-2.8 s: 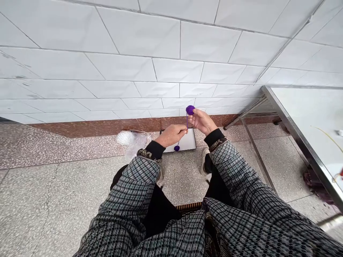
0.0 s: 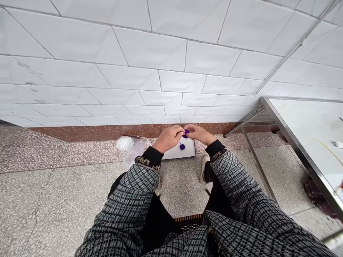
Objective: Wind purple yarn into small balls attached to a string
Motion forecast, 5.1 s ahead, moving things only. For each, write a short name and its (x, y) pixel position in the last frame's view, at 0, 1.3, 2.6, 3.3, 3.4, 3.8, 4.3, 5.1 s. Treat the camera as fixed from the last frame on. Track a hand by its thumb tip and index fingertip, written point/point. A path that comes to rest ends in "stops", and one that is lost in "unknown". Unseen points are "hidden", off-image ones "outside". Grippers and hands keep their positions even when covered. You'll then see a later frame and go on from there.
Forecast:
larger purple yarn ball: (185, 133) (187, 127) (184, 137) (188, 128) (186, 135) (192, 121) (184, 141) (184, 141)
smaller purple yarn ball: (182, 146) (191, 145) (185, 153) (183, 155) (183, 155) (185, 154) (190, 154) (193, 154)
left hand: (183, 132)/(184, 136) (180, 130)/(181, 134) (181, 134)/(182, 138) (185, 139)/(184, 144) (183, 136)/(182, 140) (182, 134)/(181, 138) (179, 132)/(179, 136) (181, 134)/(180, 138)
right hand: (186, 136)/(184, 131) (188, 130)/(187, 124) (186, 141)/(183, 135) (187, 131)/(188, 126) (186, 139)/(184, 133) (194, 124)/(193, 119) (187, 145)/(183, 138) (188, 145)/(183, 139)

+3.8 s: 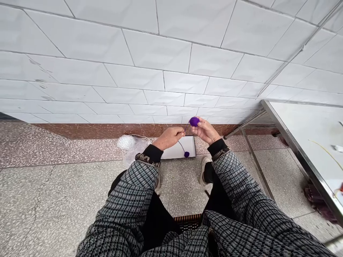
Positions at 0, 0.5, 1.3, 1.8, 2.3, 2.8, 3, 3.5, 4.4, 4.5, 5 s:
larger purple yarn ball: (194, 121) (185, 141) (186, 141) (193, 121) (186, 138) (194, 123) (187, 137) (196, 121) (196, 119) (197, 118) (185, 139)
smaller purple yarn ball: (186, 154) (191, 154) (195, 154) (193, 155) (194, 155) (194, 146) (194, 146) (191, 145) (193, 149) (192, 151) (192, 152)
left hand: (183, 134)/(183, 138) (181, 132)/(181, 136) (183, 134)/(182, 138) (187, 140)/(186, 145) (182, 132)/(181, 135) (187, 143)/(186, 147) (183, 135)/(184, 138) (183, 133)/(182, 138) (185, 137)/(184, 142) (186, 140)/(185, 144) (181, 132)/(180, 136)
right hand: (196, 124)/(195, 119) (188, 145)/(185, 138) (189, 145)/(185, 139) (191, 122)/(196, 120) (189, 142)/(186, 135) (194, 125)/(196, 122) (189, 140)/(187, 135) (198, 124)/(197, 119) (197, 121)/(199, 117) (197, 120)/(200, 117) (188, 143)/(185, 136)

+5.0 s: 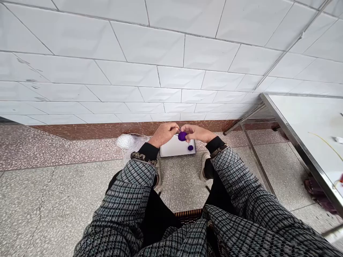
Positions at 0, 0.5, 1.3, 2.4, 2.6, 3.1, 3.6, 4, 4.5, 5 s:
larger purple yarn ball: (182, 136) (188, 123) (190, 117) (194, 113) (190, 121) (192, 116) (186, 130) (193, 118) (187, 126) (189, 119)
smaller purple yarn ball: (190, 148) (188, 150) (183, 152) (190, 151) (192, 151) (189, 148) (189, 151) (188, 151) (192, 150) (192, 149)
left hand: (178, 129)/(177, 133) (185, 144)/(183, 148) (183, 138)/(182, 142) (185, 137)/(185, 141) (186, 139)/(187, 143) (181, 130)/(181, 135) (182, 132)/(182, 136) (182, 131)/(180, 136) (183, 134)/(182, 138) (179, 129)/(179, 133)
right hand: (186, 139)/(183, 133) (187, 124)/(191, 120) (191, 118)/(192, 115) (193, 113)/(196, 111) (188, 122)/(191, 119) (194, 117)/(193, 113) (185, 133)/(185, 129) (193, 118)/(192, 115) (186, 127)/(189, 122) (190, 122)/(190, 116)

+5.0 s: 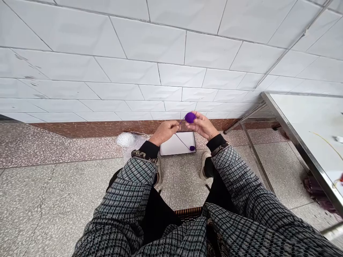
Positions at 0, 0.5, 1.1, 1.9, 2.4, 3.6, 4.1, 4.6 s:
larger purple yarn ball: (190, 117) (183, 137) (190, 122) (193, 117) (191, 119) (193, 114) (184, 138) (192, 115)
smaller purple yarn ball: (192, 148) (189, 142) (189, 148) (193, 147) (193, 146) (192, 149) stops
left hand: (180, 127)/(179, 131) (178, 126)/(178, 129) (184, 136)/(184, 139) (188, 138)/(187, 142) (180, 127)/(180, 131) (187, 140)/(186, 143) (182, 130)/(182, 133) (187, 138)/(185, 142)
right hand: (191, 120)/(190, 114) (186, 141)/(182, 134) (188, 124)/(191, 120) (190, 117)/(195, 116) (192, 122)/(192, 116) (192, 113)/(197, 113) (186, 141)/(183, 135) (192, 115)/(194, 111)

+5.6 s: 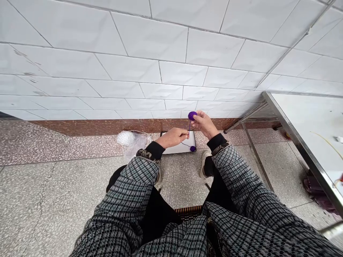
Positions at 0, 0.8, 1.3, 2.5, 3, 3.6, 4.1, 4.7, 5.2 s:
larger purple yarn ball: (192, 116) (189, 113) (185, 133) (197, 109) (194, 112) (188, 112) (193, 105) (193, 112) (189, 121)
smaller purple yarn ball: (193, 148) (188, 143) (185, 148) (194, 138) (195, 133) stops
left hand: (186, 136)/(187, 140) (187, 136)/(187, 141) (179, 126)/(179, 129) (191, 135)/(189, 139) (186, 115)/(183, 119) (187, 117)/(184, 122) (188, 121)/(185, 126) (183, 116)/(182, 122) (187, 120)/(186, 124)
right hand: (191, 116)/(195, 114) (188, 114)/(190, 111) (188, 137)/(182, 131) (196, 110)/(200, 109) (197, 114)/(193, 108) (187, 114)/(189, 110) (195, 106)/(195, 102) (194, 115)/(192, 109) (189, 124)/(188, 118)

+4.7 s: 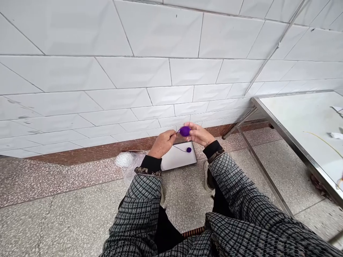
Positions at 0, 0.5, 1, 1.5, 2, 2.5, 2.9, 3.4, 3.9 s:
larger purple yarn ball: (185, 131) (183, 137) (183, 136) (185, 132) (190, 122) (180, 147) (191, 119) (182, 142) (185, 130)
smaller purple yarn ball: (189, 150) (188, 152) (187, 153) (176, 154) (175, 154) (176, 156) (181, 158) (188, 157) (183, 155)
left hand: (177, 135)/(176, 140) (181, 138)/(181, 143) (177, 136)/(175, 141) (183, 141)/(182, 146) (180, 140)/(178, 145) (176, 137)/(176, 141) (184, 145)/(183, 150) (174, 136)/(174, 141) (185, 147)/(185, 152)
right hand: (186, 134)/(184, 127) (184, 141)/(182, 135) (187, 138)/(183, 131) (184, 135)/(184, 130) (192, 124)/(192, 119) (183, 149)/(178, 143) (191, 120)/(194, 119) (184, 145)/(180, 138) (184, 132)/(187, 128)

